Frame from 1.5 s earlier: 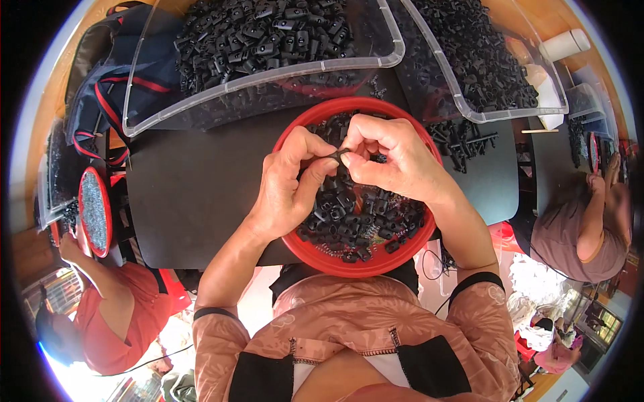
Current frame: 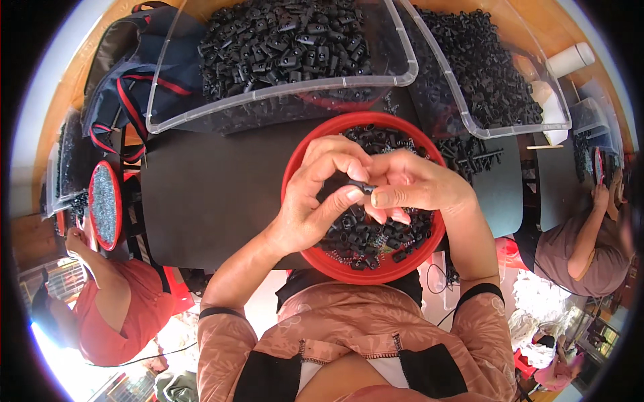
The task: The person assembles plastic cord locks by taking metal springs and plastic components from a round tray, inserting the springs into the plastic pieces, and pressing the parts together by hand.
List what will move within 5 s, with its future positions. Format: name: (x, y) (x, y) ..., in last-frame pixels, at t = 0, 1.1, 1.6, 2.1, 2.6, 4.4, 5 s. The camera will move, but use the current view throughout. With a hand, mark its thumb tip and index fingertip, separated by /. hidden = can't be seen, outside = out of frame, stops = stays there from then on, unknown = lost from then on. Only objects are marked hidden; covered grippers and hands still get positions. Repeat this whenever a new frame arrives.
black plastic cord lock: (362, 187) (366, 205) (360, 190) (362, 180) (358, 178) (358, 182) (358, 183)
left hand: (362, 194)/(360, 179) (370, 219)/(376, 202) (365, 203)/(374, 189) (360, 187)/(373, 175) (356, 190)/(372, 174) (353, 195)/(371, 179) (353, 196)/(369, 180)
right hand: (368, 198)/(361, 204) (366, 209)/(378, 230) (361, 185)/(384, 215) (361, 162)/(386, 201) (358, 161)/(383, 199) (357, 160)/(382, 203) (354, 160)/(380, 204)

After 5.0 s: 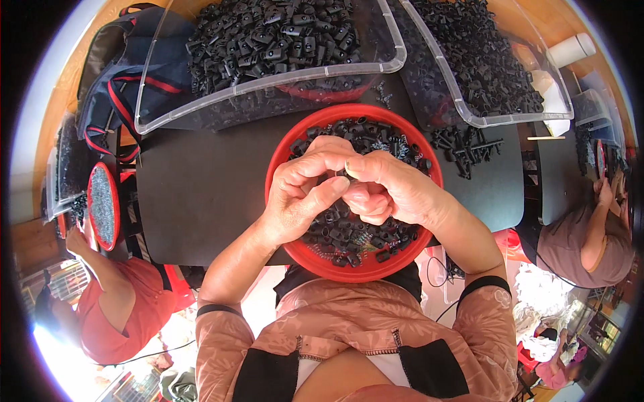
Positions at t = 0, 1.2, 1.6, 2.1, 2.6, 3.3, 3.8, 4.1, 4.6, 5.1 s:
black plastic cord lock housing: hidden hidden hidden hidden hidden hidden hidden (338, 151) (327, 140) (329, 141)
left hand: (342, 188)/(359, 171) (345, 191)/(359, 174) (347, 184)/(360, 167) (349, 174)/(367, 161) (345, 170)/(367, 155) (279, 125)/(295, 112) (329, 147)/(334, 131) (347, 160)/(347, 121) (330, 144)/(340, 130) (332, 147)/(337, 131)
right hand: (340, 150)/(370, 196) (345, 168)/(363, 201) (345, 162)/(339, 192) (347, 154)/(311, 163) (348, 149)/(311, 161) (362, 44)/(360, 40) (367, 175)/(366, 157) (354, 172)/(340, 144) (368, 185)/(367, 167) (408, 181)/(409, 177)

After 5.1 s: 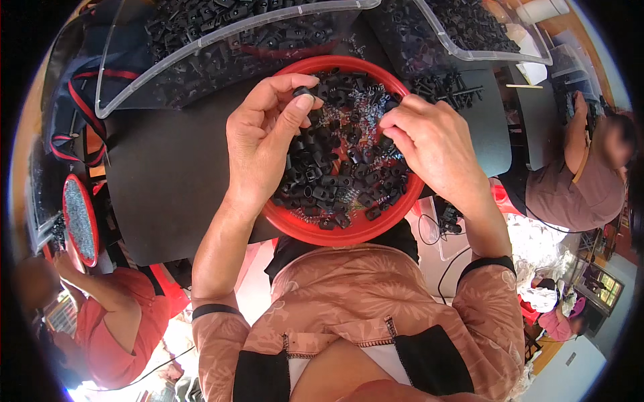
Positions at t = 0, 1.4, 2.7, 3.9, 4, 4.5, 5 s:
black plastic cord lock housing: (304, 93) hidden hidden hidden (329, 120) (328, 113) (323, 116)
small metal spring: hidden (349, 124) (352, 125) (345, 119) (355, 111) (345, 116) (343, 112)
left hand: (307, 98)/(311, 82) (341, 131)/(339, 119) (335, 125)/(343, 135) (329, 124)/(332, 112) (325, 117)/(333, 101) (320, 114)/(335, 100) (324, 121)/(323, 90)
right hand: (392, 131)/(392, 126) (361, 133)/(363, 123) (367, 126)/(370, 116) (350, 134)/(348, 129) (359, 125)/(356, 121) (353, 139)/(363, 123) (354, 124)/(370, 115)

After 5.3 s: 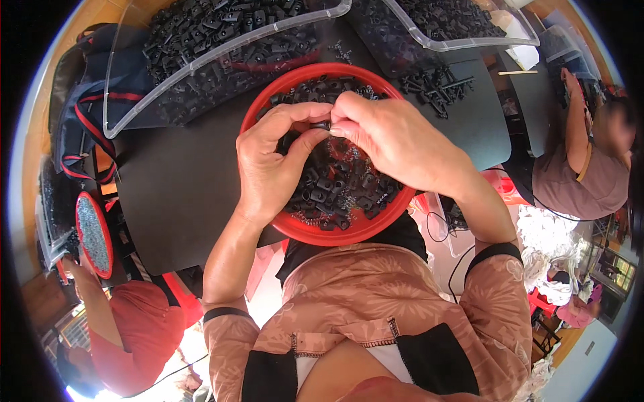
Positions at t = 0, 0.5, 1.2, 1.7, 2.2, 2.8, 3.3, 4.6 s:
black plastic cord lock housing: (320, 126) (322, 129) (313, 117) (308, 111) (320, 122) (320, 127) (322, 135) (325, 126)
black plastic cord lock plunger: hidden hidden hidden (335, 142) (334, 119) (329, 123) (329, 131) hidden
left hand: (317, 134)/(318, 107) (323, 137)/(323, 111) (308, 117)/(312, 93) (308, 114)/(316, 101) (319, 126)/(317, 116) (318, 133)/(314, 127) (316, 140)/(317, 135) (317, 124)/(321, 122)
right hand: (340, 129)/(352, 118) (327, 124)/(333, 137) (351, 149)/(353, 145) (342, 149)/(346, 138) (341, 121)/(335, 120) (334, 133)/(341, 132) (332, 147)/(342, 146) (344, 132)/(335, 119)

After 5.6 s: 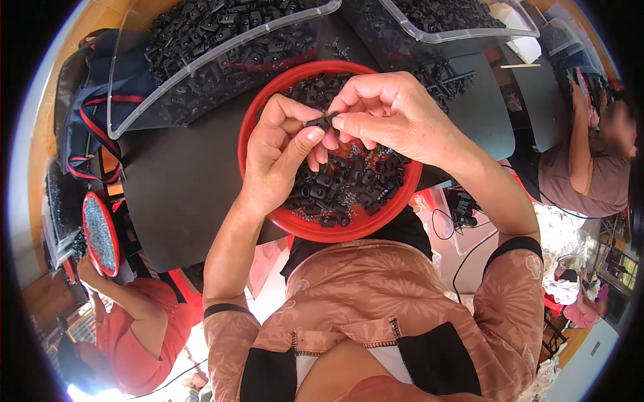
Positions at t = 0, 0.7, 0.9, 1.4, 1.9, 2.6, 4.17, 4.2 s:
black plastic cord lock housing: (318, 124) (328, 135) (329, 138) hidden hidden hidden hidden hidden
black plastic cord lock plunger: (331, 118) (336, 131) hidden hidden hidden hidden hidden hidden
black plastic cord lock housing: hidden hidden hidden hidden hidden (322, 106) (299, 109) (300, 108)
left hand: (316, 128)/(314, 118) (323, 138)/(317, 128) (327, 141)/(321, 137) (255, 98)/(269, 95) (274, 96)/(282, 101) (312, 121)/(315, 98) (289, 112)/(294, 90) (290, 111)/(294, 89)
right hand: (338, 122)/(340, 125) (340, 138)/(346, 138) (335, 143)/(347, 142) (308, 5)/(307, 13) (351, 131)/(351, 125) (329, 112)/(329, 111) (309, 113)/(308, 101) (309, 113)/(308, 102)

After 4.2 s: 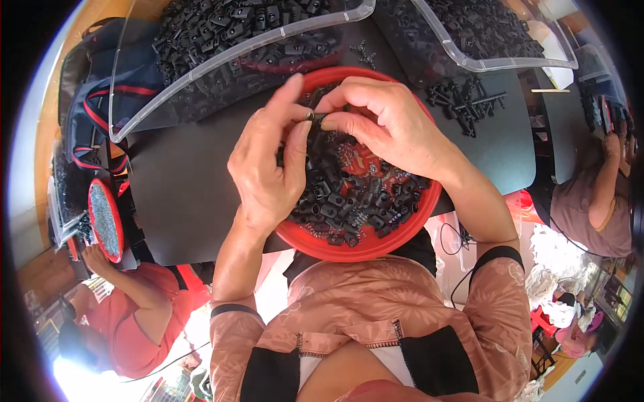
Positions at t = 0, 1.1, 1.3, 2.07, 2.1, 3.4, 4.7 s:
black plastic cord lock housing: (318, 120) (316, 109) (315, 113) (325, 130) (324, 129) (325, 130) (329, 137)
black plastic cord lock plunger: hidden (350, 136) (349, 138) (336, 124) (334, 124) (337, 123) (336, 132)
left hand: (307, 122)/(313, 100) (315, 118)/(327, 97) (317, 121)/(325, 102) (323, 136)/(329, 122) (322, 136)/(329, 122) (323, 138)/(318, 129) (321, 142)/(319, 134)
right hand: (328, 127)/(327, 113) (362, 143)/(356, 133) (361, 144)/(357, 131) (345, 127)/(342, 112) (343, 128)/(339, 113) (344, 130)/(343, 127) (343, 144)/(351, 139)

